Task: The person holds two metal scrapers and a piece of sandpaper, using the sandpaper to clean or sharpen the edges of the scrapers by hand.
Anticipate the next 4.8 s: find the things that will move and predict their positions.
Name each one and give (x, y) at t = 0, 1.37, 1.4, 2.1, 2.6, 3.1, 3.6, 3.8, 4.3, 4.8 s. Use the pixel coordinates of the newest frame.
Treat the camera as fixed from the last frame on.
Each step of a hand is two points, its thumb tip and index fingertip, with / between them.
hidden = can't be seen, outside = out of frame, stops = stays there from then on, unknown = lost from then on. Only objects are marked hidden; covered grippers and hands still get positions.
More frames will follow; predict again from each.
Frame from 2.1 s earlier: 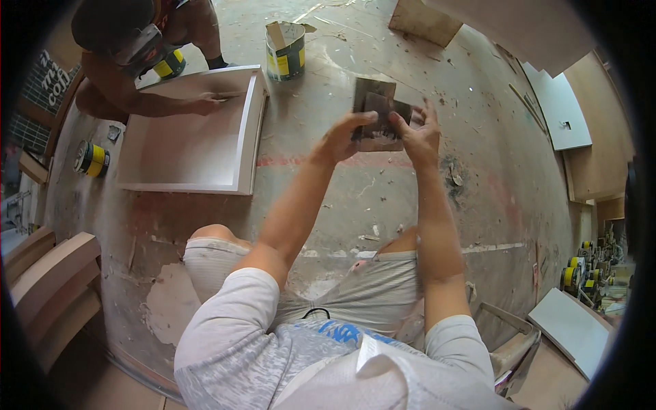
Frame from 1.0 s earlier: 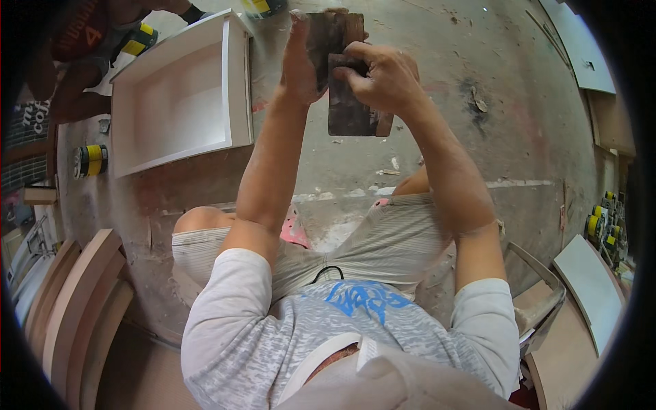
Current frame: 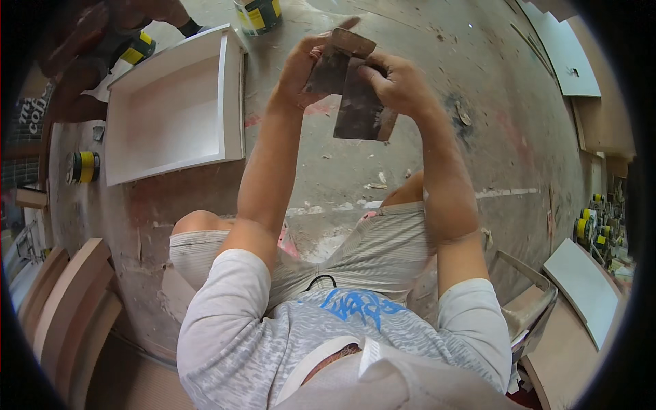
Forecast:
metal scraper with white putty smears: (365, 108) (298, 155) (298, 155) (301, 146) (308, 143) (398, 52) (383, 89) (378, 106) (381, 101) (383, 87)
dark metal scraper with wooden grip: (336, 61) (315, 53) (314, 52) (327, 49) (338, 52) (283, 36) (343, 59) (346, 64) (350, 59) (339, 25)
small piece of dark sandpaper: (367, 67) (319, 92) (318, 92) (325, 82) (329, 79) (360, 65) (389, 54) (387, 67) (387, 63) hidden
left hand: (321, 27)/(359, 30) (274, 33)/(314, 22) (276, 33)/(315, 21) (291, 27)/(335, 21) (309, 32)/(346, 28) (260, 15)/(275, 13) (330, 29)/(318, 29) (337, 35)/(326, 33) (344, 34)/(336, 35) (297, 15)/(309, 17)
right hand: (361, 73)/(361, 66) (314, 93)/(312, 107) (314, 94)/(312, 107) (323, 79)/(319, 93) (329, 78)/(325, 95) (440, 39)/(444, 40) (380, 63)/(387, 47) (379, 74)/(383, 61) (388, 68)/(394, 63) (406, 52)/(405, 57)

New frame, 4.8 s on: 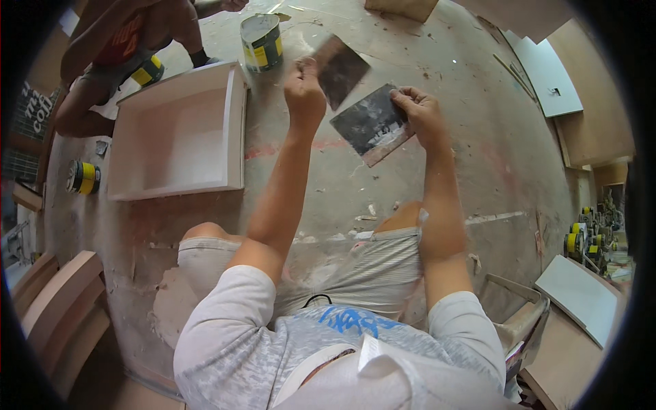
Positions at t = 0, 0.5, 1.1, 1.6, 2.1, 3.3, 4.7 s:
metal scraper with white putty smears: (373, 125) (373, 116) (379, 106) (379, 116) (373, 116) (380, 105) (379, 92)
dark metal scraper with wooden grip: (338, 71) (354, 79) (388, 74) (382, 84) (373, 86) (388, 75) (393, 66)
left hand: (304, 60)/(313, 62) (346, 73)/(351, 65) (327, 77)/(319, 55) (327, 91)/(324, 66) (330, 90)/(323, 66) (341, 80)/(342, 78) (345, 90)/(338, 77)
right hand: (393, 94)/(392, 98) (397, 86)/(393, 90) (397, 90)/(396, 86) (393, 94)/(393, 93) (387, 95)/(387, 94) (402, 86)/(402, 85) (401, 79)/(402, 78)

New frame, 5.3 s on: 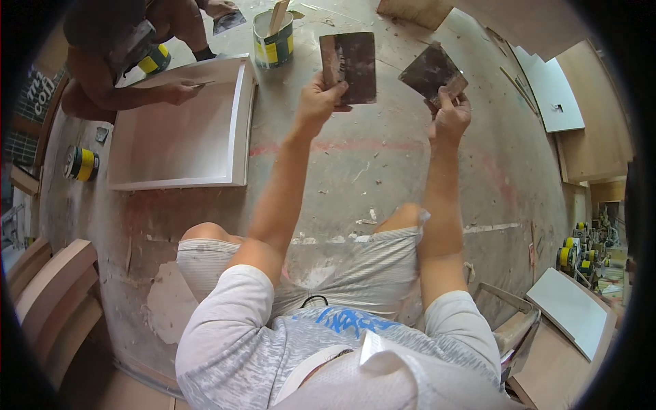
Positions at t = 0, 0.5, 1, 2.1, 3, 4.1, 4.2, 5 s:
metal scraper with white putty smears: (348, 68) (365, 117) (344, 105) (348, 118) (340, 88) (398, 124) (390, 140) (380, 159)
dark metal scraper with wooden grip: (433, 73) (401, 102) (375, 106) (377, 107) (390, 113) (348, 96) (356, 103) (355, 107)
small piece of dark sandpaper: hidden (389, 92) (364, 91) (360, 98) hidden hidden hidden hidden
left hand: (348, 86)/(347, 77) (367, 94)/(380, 88) (339, 73)/(356, 68) (340, 64)/(372, 73) (317, 58)/(321, 57) (358, 82)/(352, 81) (364, 87)/(355, 80) (364, 89)/(367, 99)
right hand: (432, 88)/(447, 82) (393, 94)/(413, 78) (363, 102)/(392, 82) (365, 104)/(389, 82) (398, 92)/(406, 95) (426, 98)/(422, 88) (408, 108)/(402, 99) (375, 128)/(375, 122)

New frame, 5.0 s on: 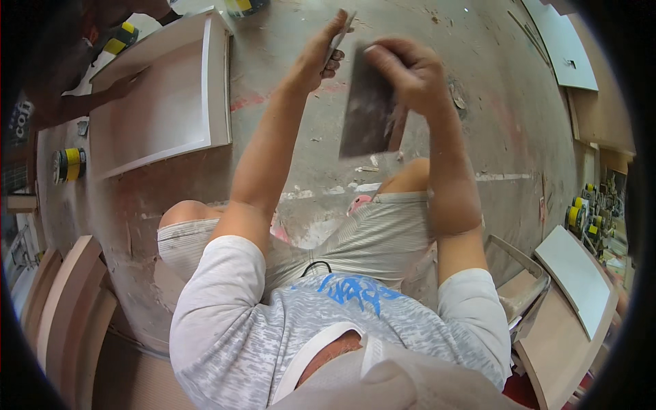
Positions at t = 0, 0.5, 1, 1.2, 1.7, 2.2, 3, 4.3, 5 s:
metal scraper with white putty smears: (373, 102) (344, 115) (332, 134) (324, 142) (314, 134) (354, 104) (330, 133) (310, 153) (344, 110)
dark metal scraper with wooden grip: (338, 41) (338, 46) (331, 47) (334, 46) (325, 40) (331, 57) (345, 51) (319, 47) (312, 48)
small piece of dark sandpaper: hidden (347, 60) (342, 74) (333, 71) (318, 71) (352, 51) (321, 86) hidden (351, 46)
left hand: (347, 20)/(354, 31) (327, 26)/(364, 25) (331, 23)/(349, 20) (328, 20)/(345, 11) (308, 10)/outside (314, 18)/(360, 22) (313, 10)/(372, 21) (289, 9)/(322, 1) (273, 11)/outside
right hand: (363, 64)/(362, 57) (347, 65)/(354, 59) (334, 74)/(338, 74) (332, 77)/(332, 79) (324, 70)/(315, 82) (354, 59)/(352, 48) (325, 89)/(325, 79) (318, 76)/(313, 83) (347, 54)/(347, 49)

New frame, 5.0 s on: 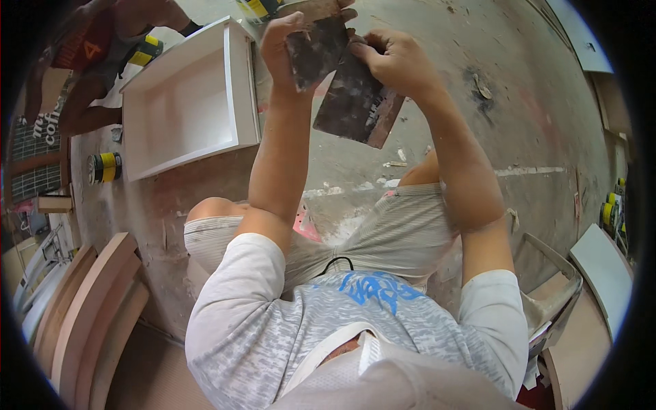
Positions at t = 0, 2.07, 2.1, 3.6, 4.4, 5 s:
metal scraper with white putty smears: (359, 102) (366, 108) (361, 113) (427, 18) (365, 77) (381, 37)
dark metal scraper with wooden grip: (316, 45) (345, 28) (345, 29) (325, 24) (356, 27) (404, 3)
small piece of dark sandpaper: (358, 40) (353, 53) (349, 57) hidden hidden hidden
left hand: (273, 16)/outside (356, 36)/outside (342, 28)/outside (300, 16)/(311, 12) (311, 7)/(318, 6) (318, 7)/(329, 7)
right hand: (355, 48)/(356, 44) (357, 59)/(363, 51) (353, 63)/(359, 55) (455, 15)/(450, 12) (373, 36)/(377, 27) (415, 13)/(414, 15)

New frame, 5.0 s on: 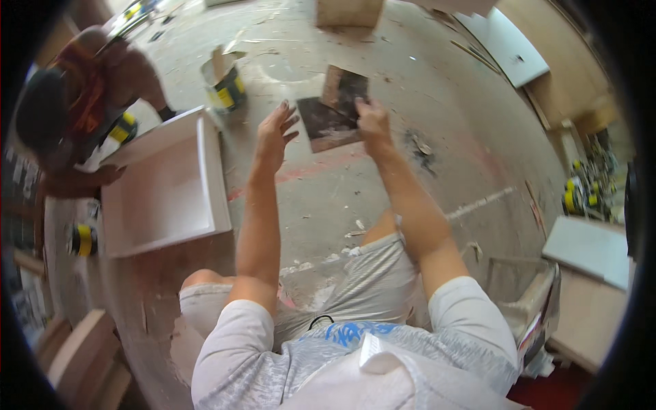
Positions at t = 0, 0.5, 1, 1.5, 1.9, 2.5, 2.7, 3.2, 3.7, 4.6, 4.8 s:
metal scraper with white putty smears: (329, 125) (337, 104) (274, 109) (310, 137) (309, 144) (301, 141) (301, 141) (302, 134) (307, 127) (317, 124) (307, 130)
dark metal scraper with wooden grip: (345, 91) (364, 85) (341, 96) (337, 136) (338, 143) (334, 146) (328, 149) (336, 150) (340, 147) (348, 148) (337, 158)
left hand: (280, 106)/(287, 103) (313, 123)/(316, 109) (276, 110)/(270, 104) (298, 116)/(320, 113) (314, 113)/(333, 121) (304, 109)/(321, 119) (307, 111)/(322, 121) (269, 142)/(314, 127) (303, 165)/(326, 127) (329, 123)/(334, 101) (326, 127)/(328, 98)
right hand: (354, 100)/(354, 100) (374, 94)/(367, 93) (364, 98)/(368, 86) (336, 113)/(339, 111) (332, 128)/(342, 116) (325, 128)/(332, 117) (322, 132)/(328, 121) (324, 125)/(327, 126) (329, 119)/(331, 125) (340, 126)/(346, 119) (332, 131)/(337, 123)

